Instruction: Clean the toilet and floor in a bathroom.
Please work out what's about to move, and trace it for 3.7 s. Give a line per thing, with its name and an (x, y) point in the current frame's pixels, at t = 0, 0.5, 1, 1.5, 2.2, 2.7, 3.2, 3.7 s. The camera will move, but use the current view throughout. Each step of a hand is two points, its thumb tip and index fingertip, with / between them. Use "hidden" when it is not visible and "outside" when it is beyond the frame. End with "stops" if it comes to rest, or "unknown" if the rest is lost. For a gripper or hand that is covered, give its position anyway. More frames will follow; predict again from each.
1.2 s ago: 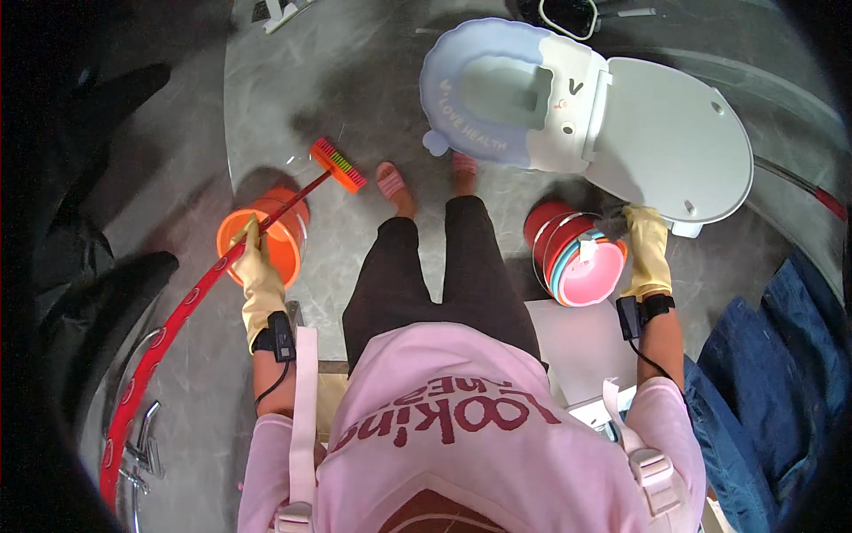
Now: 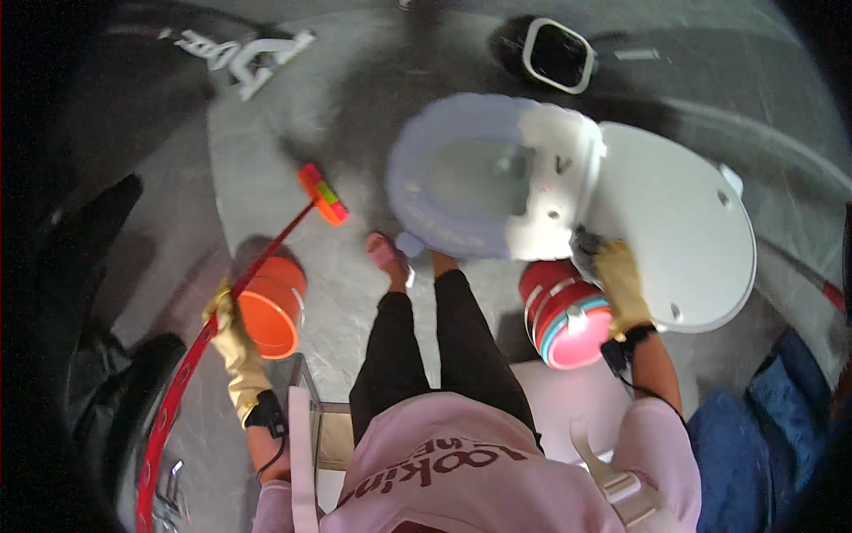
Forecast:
red-handled scrub broom with orange head: (240, 286) (206, 330) (379, 247) (314, 330) (421, 264) (429, 250) (409, 280) (355, 406)
gray cleaning cloth: (587, 249) (601, 277) (522, 479) (404, 494) (405, 517) outside (390, 524) outside
left hand: (225, 297)/(228, 282) (228, 294)/(229, 284) (346, 257)/(345, 252) (322, 255)/(314, 255) (429, 196)/(441, 190) (432, 181)/(441, 183) (414, 212)/(424, 208) (338, 281)/(336, 266)
right hand: (602, 261)/(600, 247) (617, 271)/(612, 263) (504, 519)/(587, 416) (427, 494)/(399, 491) outside outside outside outside

